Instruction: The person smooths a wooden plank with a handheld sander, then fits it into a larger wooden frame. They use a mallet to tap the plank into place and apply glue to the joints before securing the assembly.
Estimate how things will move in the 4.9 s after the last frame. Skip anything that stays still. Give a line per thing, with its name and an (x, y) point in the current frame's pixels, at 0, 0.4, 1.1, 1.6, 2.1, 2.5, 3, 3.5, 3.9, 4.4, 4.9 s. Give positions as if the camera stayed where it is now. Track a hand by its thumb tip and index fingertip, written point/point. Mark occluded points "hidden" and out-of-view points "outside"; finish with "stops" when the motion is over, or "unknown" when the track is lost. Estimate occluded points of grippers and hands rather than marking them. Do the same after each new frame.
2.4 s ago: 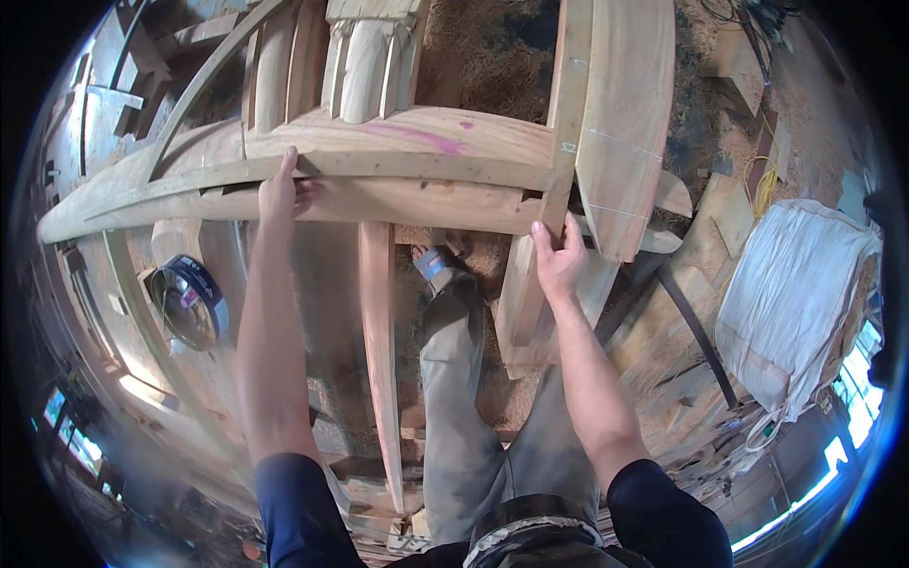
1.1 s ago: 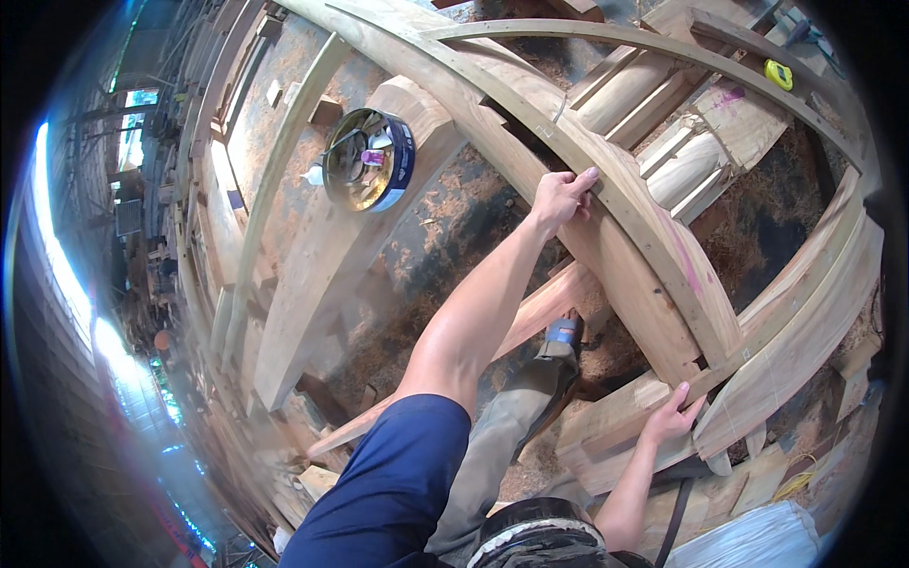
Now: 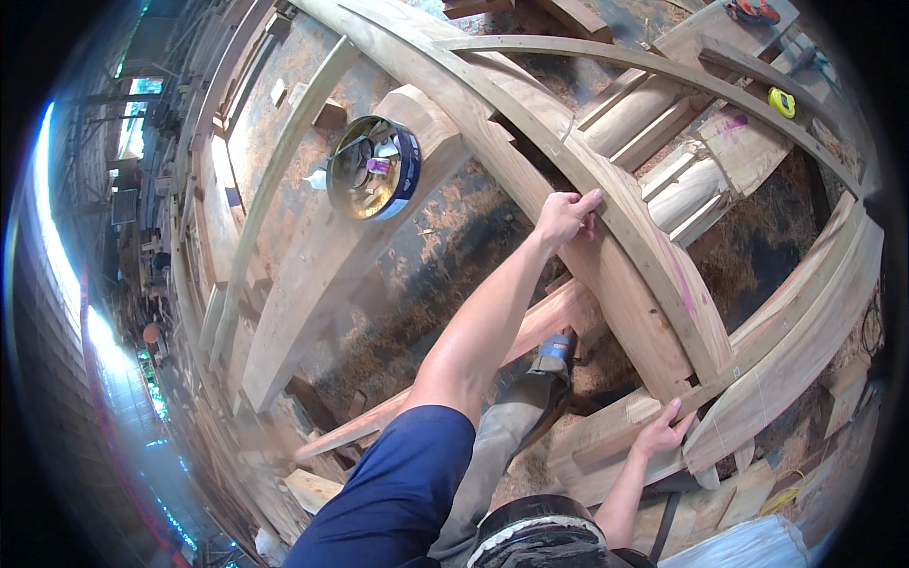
large triangular wooden square: (611, 209) (616, 216) (613, 233) (609, 250) (568, 217) (586, 216) (582, 243) (530, 210) (321, 350) (279, 439) (291, 391)
left hand: (602, 193)/(596, 216) (603, 199)/(594, 214) (591, 194)/(581, 211) (573, 187)/(572, 198) (593, 220)/(564, 205) (651, 286)/(607, 293) (658, 294)/(615, 285) (626, 314)/(604, 307) (403, 512)/(387, 494) (340, 505)/(340, 501) (320, 465)/(311, 462)
right hand: (679, 400)/(693, 400) (678, 400)/(692, 402) (671, 400)/(685, 402) (661, 396)/(678, 402) (742, 405)/(760, 413) (739, 393)/(759, 401) (737, 392)/(760, 405) (773, 391)/(763, 372) (769, 456)/(740, 413) (576, 475)/(579, 450) (389, 447)/(404, 453)

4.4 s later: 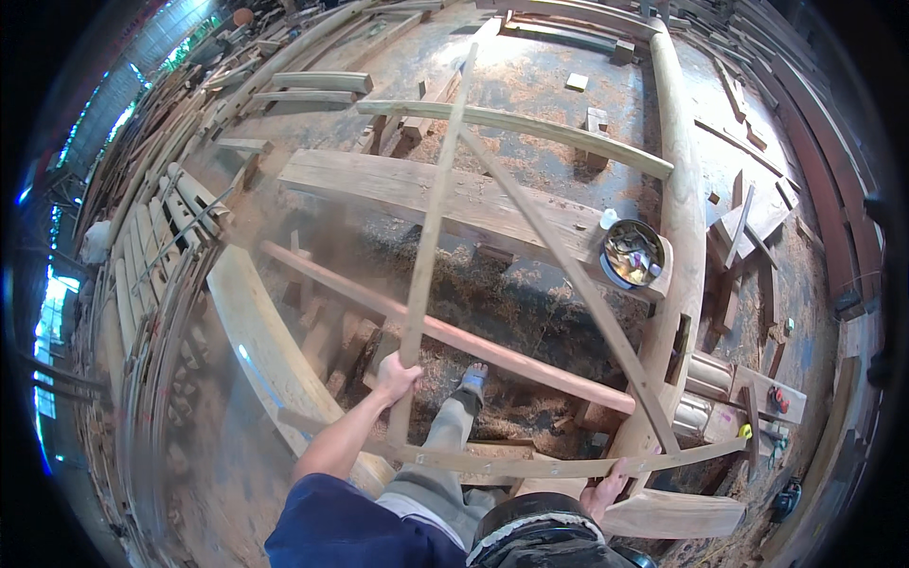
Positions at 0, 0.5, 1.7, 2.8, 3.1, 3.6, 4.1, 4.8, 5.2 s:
large triangular wooden square: (423, 273) (447, 253) (404, 232) (413, 234) stops
round blue and gold tin: (632, 254) (632, 254) (632, 254) (632, 254) (632, 254) (632, 254) (631, 255) (647, 351) (644, 487)
left hand: (420, 369)/(417, 365) (360, 304)/(346, 290) (359, 309)/(361, 296) (402, 460)/(399, 439) (342, 475)/(332, 461) (472, 439)/(452, 440) (609, 263)/(594, 247) (614, 353)/(612, 345) (622, 481)/(626, 463)
right hand: (624, 461)/(621, 455) (486, 367)/(475, 379) (487, 428)/(486, 438) outside/(440, 567) outside outside (596, 495)/(585, 496) (568, 496)/(556, 496) (518, 532)/(508, 529)

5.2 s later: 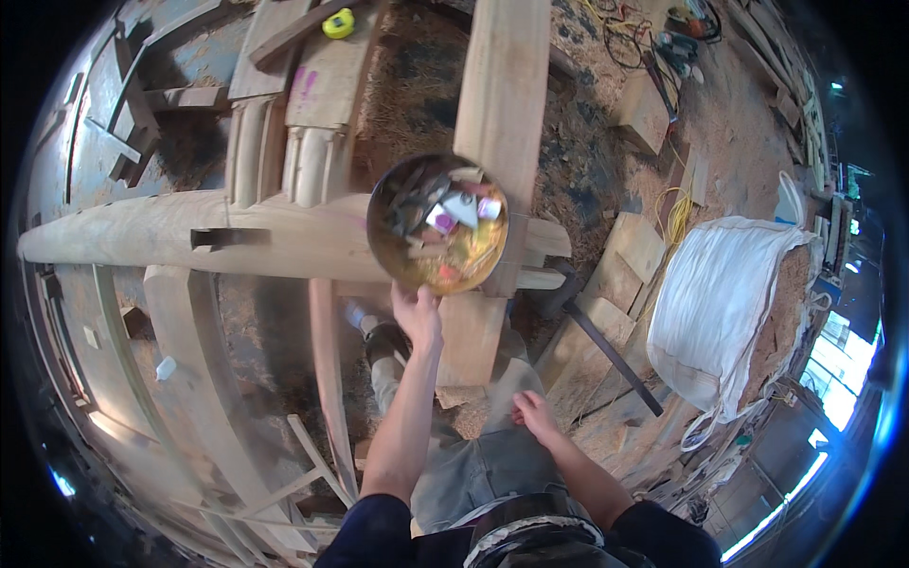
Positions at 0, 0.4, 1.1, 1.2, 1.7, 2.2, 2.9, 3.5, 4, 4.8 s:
round blue and gold tin: (438, 224) (509, 113) (513, 100) (508, 93) stops
small white bottle with purple cap: (442, 220) (442, 220) (442, 220) (442, 220) (442, 220) (442, 220) (442, 220) (524, 167) (511, 189) (511, 189)
thin pink-tipped marking stick: hidden hidden hidden hidden hidden hidden (560, 99) (548, 170) (536, 203) (499, 311)
left hand: (426, 284)/(399, 272) (497, 167)/(468, 166) (460, 178)/(449, 190) (460, 179)/(448, 192) (458, 185)/(448, 196) (459, 188)/(447, 198) (459, 187)/(445, 197) (460, 187)/(447, 197) (463, 180)/(447, 191) (483, 300)/(471, 293)
right hand: (516, 395)/(514, 398) (574, 387)/(571, 393) (556, 129)/(565, 130) (555, 120)/(560, 119) (519, 107)/(516, 104) (517, 109)/(517, 108) (559, 108)/(560, 102) (531, 173)/(542, 159) (540, 208)/(532, 214) (509, 321)/(508, 315)

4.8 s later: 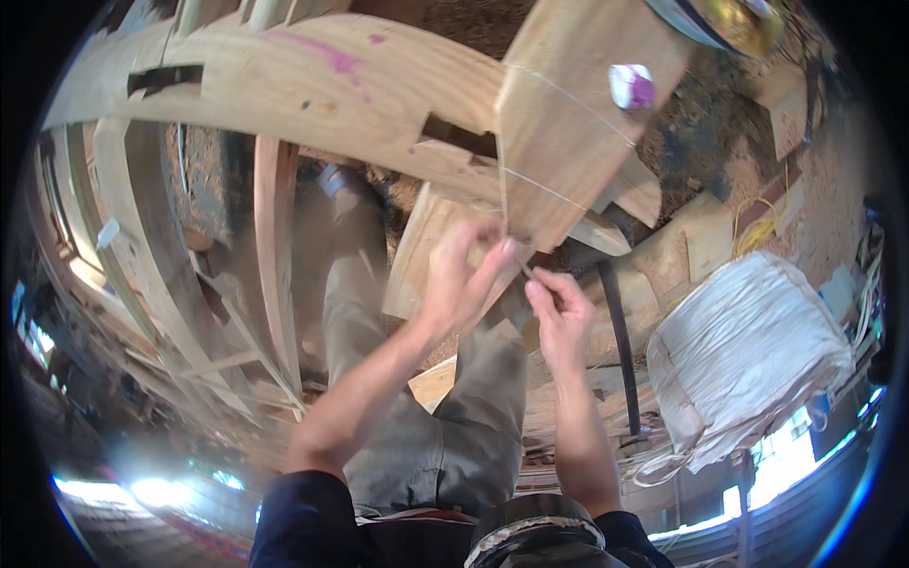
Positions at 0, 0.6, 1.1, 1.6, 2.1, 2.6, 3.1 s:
thin pink-tipped marking stick: (523, 266) (429, 290) (579, 79) (593, 57) (597, 55) (592, 54) (548, 56)
left hand: (506, 243)/(490, 220) (412, 276)/(425, 282) (453, 226)/(427, 207) (461, 228)/(431, 208) (461, 231)/(432, 210) (461, 230)/(430, 210) (438, 226)/(415, 213)
right hand: (531, 286)/(533, 274) (437, 304)/(443, 293) (568, 113)/(575, 85) (561, 98)/(594, 61) (562, 103)/(597, 63) (557, 101)/(589, 60) (530, 106)/(541, 76)

